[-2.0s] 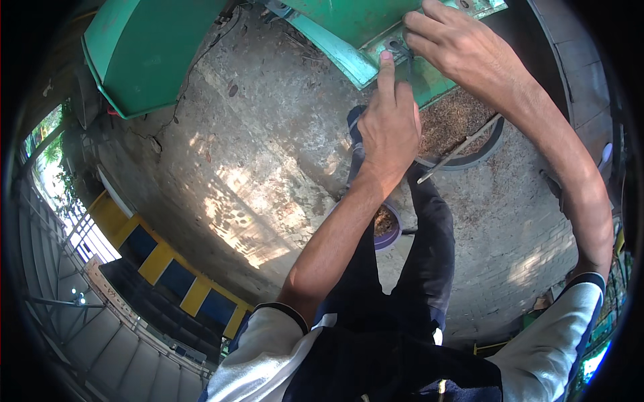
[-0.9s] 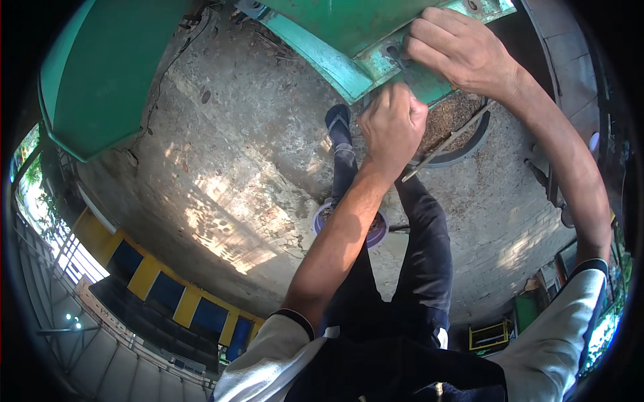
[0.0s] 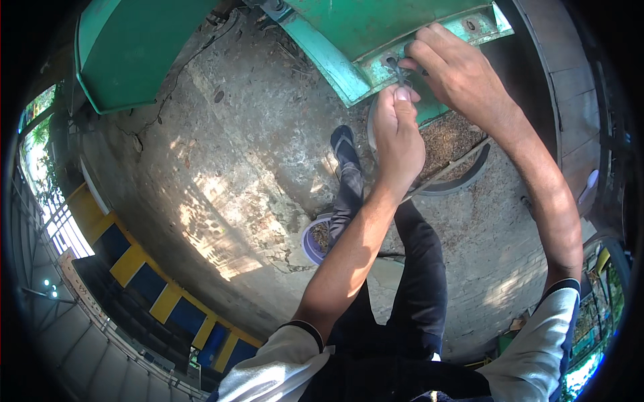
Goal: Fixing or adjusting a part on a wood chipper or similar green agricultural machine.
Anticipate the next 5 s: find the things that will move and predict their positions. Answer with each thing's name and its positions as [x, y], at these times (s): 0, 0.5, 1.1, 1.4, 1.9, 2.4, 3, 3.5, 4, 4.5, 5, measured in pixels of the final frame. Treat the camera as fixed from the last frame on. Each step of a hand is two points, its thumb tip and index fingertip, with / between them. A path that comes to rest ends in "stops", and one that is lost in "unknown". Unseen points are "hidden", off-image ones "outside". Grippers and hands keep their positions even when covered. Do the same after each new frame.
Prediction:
dark gray rubber tie strap: [401, 74] [407, 70] [404, 76] [397, 71] [396, 66] [402, 61] [377, 64] [378, 91] [402, 69] [404, 72] [407, 72]
left hand: [401, 87]/[416, 99] [417, 92]/[416, 109] [412, 98]/[414, 115] [398, 89]/[405, 112] [395, 77]/[409, 87] [402, 80]/[415, 80] [404, 79]/[417, 84] [407, 91]/[413, 98] [410, 97]/[409, 91] [407, 89]/[412, 87] [415, 92]/[415, 89]
right hand: [409, 62]/[419, 54] [411, 58]/[422, 53] [415, 68]/[423, 62] [410, 67]/[411, 60] [435, 64]/[428, 52] [434, 74]/[449, 66] [408, 90]/[391, 74] [402, 82]/[386, 78] [420, 94]/[403, 87] [417, 87]/[412, 69] [419, 85]/[406, 59]

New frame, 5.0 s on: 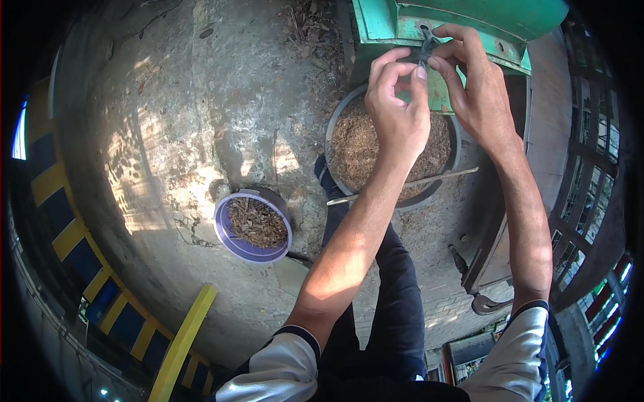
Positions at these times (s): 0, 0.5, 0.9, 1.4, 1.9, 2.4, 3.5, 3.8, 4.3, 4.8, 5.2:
left hand: [422, 70]/[421, 71] [420, 67]/[421, 67] [418, 65]/[424, 62] [413, 65]/[424, 66] [414, 70]/[411, 83] [421, 80]/[410, 81] [420, 84]/[409, 85] [409, 73]/[405, 73] [411, 76]/[408, 77] [405, 74]/[401, 74] [408, 74]/[403, 81]
right hand: [435, 60]/[437, 31] [428, 59]/[431, 37] [433, 67]/[441, 45] [428, 58]/[457, 48] [431, 56]/[461, 43] [423, 60]/[450, 42] [415, 56]/[459, 58] [423, 56]/[453, 69] [438, 58]/[453, 56] [451, 58]/[461, 60] [440, 57]/[447, 62]

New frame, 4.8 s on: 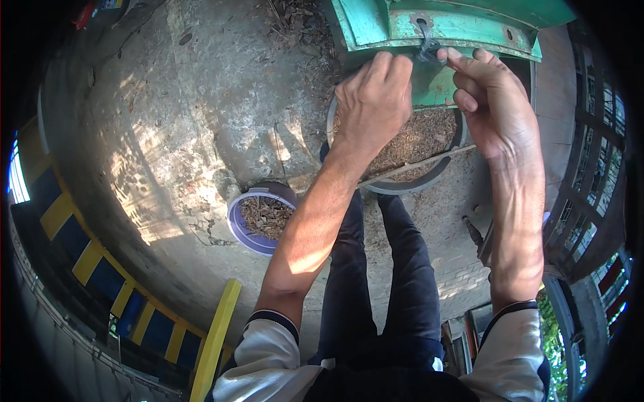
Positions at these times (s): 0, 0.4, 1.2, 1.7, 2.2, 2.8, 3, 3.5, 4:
dark gray rubber tie strap: [429, 49] [425, 50] [425, 49] [423, 43] [421, 37] [420, 41] [420, 39] [420, 43] [427, 42]
left hand: [404, 70]/[401, 71] [409, 71]/[404, 79] [411, 74]/[401, 83] [415, 80]/[405, 86] [413, 85]/[407, 89] [413, 74]/[404, 87] [420, 64]/[408, 74] [416, 63]/[409, 82] [418, 74]/[412, 87]
right hand: [457, 54]/[468, 56] [444, 55]/[452, 57] [455, 86]/[455, 71] [419, 57]/[408, 55] [420, 49]/[410, 53] [424, 55]/[417, 45] [421, 55]/[415, 49] [418, 52]/[414, 48] [417, 56]/[401, 60]

